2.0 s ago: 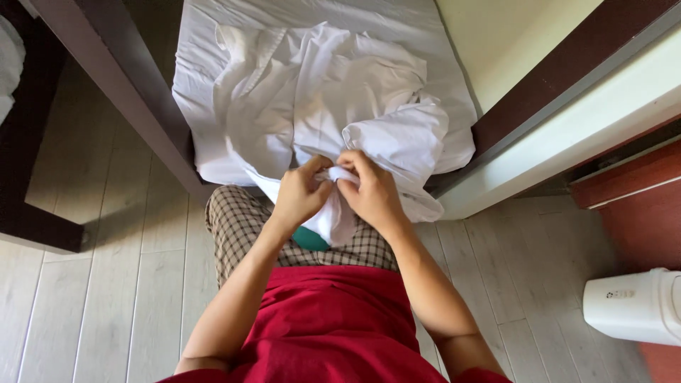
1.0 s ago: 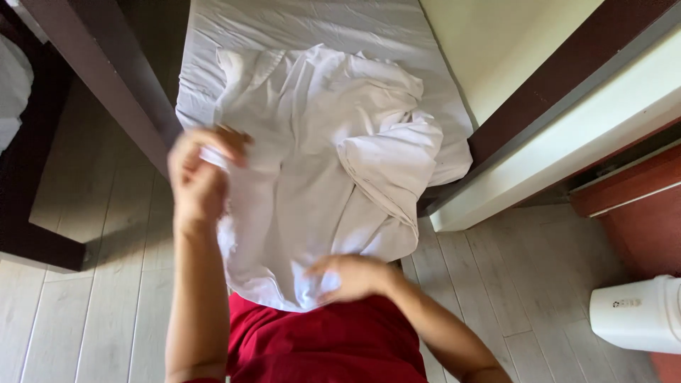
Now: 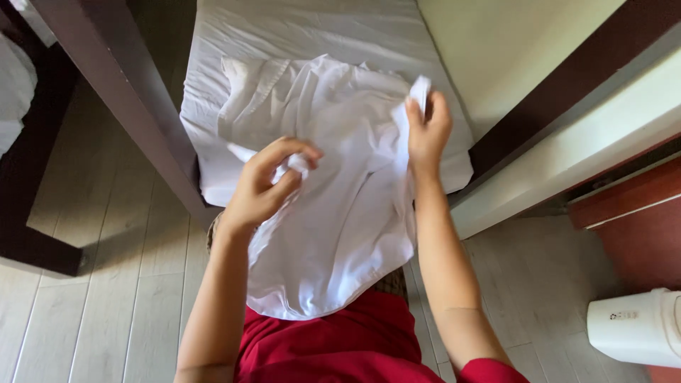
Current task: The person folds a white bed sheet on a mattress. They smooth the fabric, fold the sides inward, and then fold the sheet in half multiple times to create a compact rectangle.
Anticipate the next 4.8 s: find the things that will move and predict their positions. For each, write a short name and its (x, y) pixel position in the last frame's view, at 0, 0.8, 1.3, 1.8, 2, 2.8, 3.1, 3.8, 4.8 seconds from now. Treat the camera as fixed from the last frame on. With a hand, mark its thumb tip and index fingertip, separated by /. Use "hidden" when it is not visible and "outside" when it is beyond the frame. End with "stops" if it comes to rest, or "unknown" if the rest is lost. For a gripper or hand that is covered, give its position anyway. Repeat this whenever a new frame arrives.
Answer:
white bed sheet: (325, 181) (338, 192) (330, 176) (302, 138) (297, 136) (343, 113) (314, 183) (315, 184) (305, 143)
left hand: (298, 173)/(317, 156) (354, 149)/(366, 100) (303, 71)/(311, 52) unknown
right hand: (409, 106)/(417, 105) (362, 137)/(354, 132) (321, 250)/(317, 236) (403, 221)/(397, 213) (418, 224)/(421, 202) (582, 157)/(628, 130) (461, 238)/(462, 234) (300, 292)/(299, 281) (314, 121)/(313, 109)

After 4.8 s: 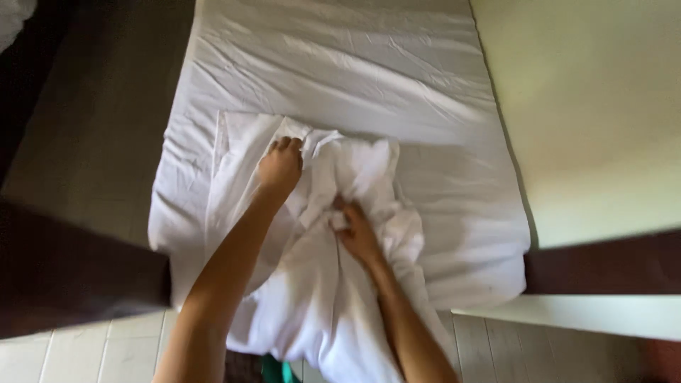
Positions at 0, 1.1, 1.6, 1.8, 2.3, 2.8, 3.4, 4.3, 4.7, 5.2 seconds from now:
white bed sheet: (319, 245) (310, 233) (329, 257) (330, 334) (327, 340) outside (345, 276) outside outside outside
left hand: (298, 157)/(298, 148) (209, 122)/(193, 112) (342, 351)/(337, 320) outside outside outside (342, 213)/(332, 204) outside outside outside
right hand: (335, 225)/(335, 209) (344, 217)/(348, 213) (355, 343)/(346, 324) (363, 357)/(356, 333) (459, 188)/(470, 186) outside outside outside outside outside

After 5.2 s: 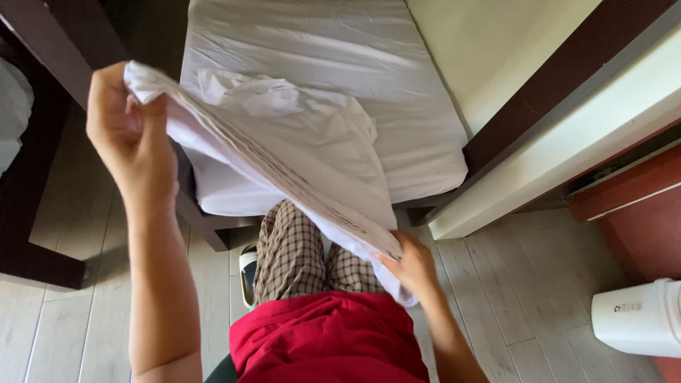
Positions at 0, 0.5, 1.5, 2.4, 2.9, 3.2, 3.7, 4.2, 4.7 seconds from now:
white bed sheet: (293, 160) (301, 126) (319, 185) (324, 134) (329, 108) (337, 145) (337, 112) (425, 135) outside
left hand: (164, 81)/(159, 80) (88, 76)/(87, 78) (240, 249)/(236, 242) (232, 210)/(232, 194) (200, 168)/(198, 151) (289, 240)/(314, 230) (314, 176)/(327, 150) (299, 98)/(300, 90) (223, 3)/outside
right hand: (379, 253)/(393, 233) (521, 150)/(517, 123) (410, 240)/(411, 247) (410, 209)/(428, 182) (483, 165)/(476, 146) (419, 216)/(421, 189) (364, 194)/(362, 181) (542, 121)/(559, 103) (605, 65)/(621, 54)

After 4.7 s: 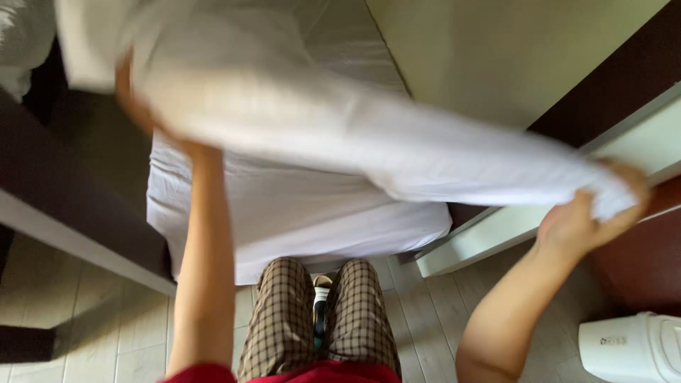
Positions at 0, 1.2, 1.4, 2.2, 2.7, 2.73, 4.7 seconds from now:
white bed sheet: (319, 112) (272, 228) (273, 229) (275, 228) (269, 227) (269, 227) (342, 68)
left hand: (187, 99)/(160, 85) (375, 290)/(381, 284) (387, 300)/(387, 285) (387, 288)/(388, 283) (382, 287)/(388, 273) (379, 284)/(386, 272) unknown
right hand: (586, 189)/(601, 183) (398, 299)/(399, 286) (397, 298)/(399, 284) (393, 294)/(401, 285) (398, 292)/(402, 276) (399, 293)/(403, 268) (421, 232)/(423, 220)

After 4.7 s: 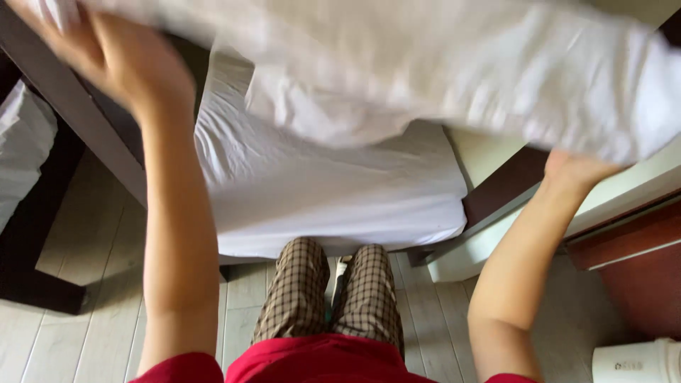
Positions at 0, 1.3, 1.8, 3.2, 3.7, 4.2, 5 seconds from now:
white bed sheet: (372, 59) (331, 193) (334, 220) (336, 267) (328, 255) (321, 239) (338, 242)
right hand: (434, 216)/(437, 206) (316, 286)/(306, 274) (305, 295)/(301, 290) (302, 304)/(303, 291) (364, 239)/(367, 232) (336, 240)/(330, 227) (410, 151)/(408, 151)

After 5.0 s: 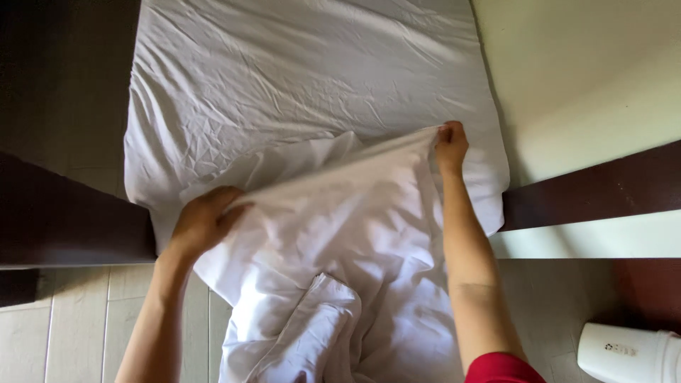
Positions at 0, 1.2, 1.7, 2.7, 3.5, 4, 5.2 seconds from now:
white bed sheet: (340, 261) (319, 301) (306, 313) (337, 277) (331, 263) (325, 279) (310, 243)
left hand: (246, 208)/(249, 195) (250, 266)/(247, 258) (168, 223)/(185, 233) (230, 176)/(237, 165) outside/(307, 375) (342, 355)/(356, 342) (169, 156)/(153, 151)
right hand: (443, 124)/(441, 124) (347, 314)/(347, 317) (343, 344)/(337, 334) (249, 338)/(243, 320) (427, 161)/(426, 153) (370, 185)/(365, 176) (412, 137)/(418, 122)

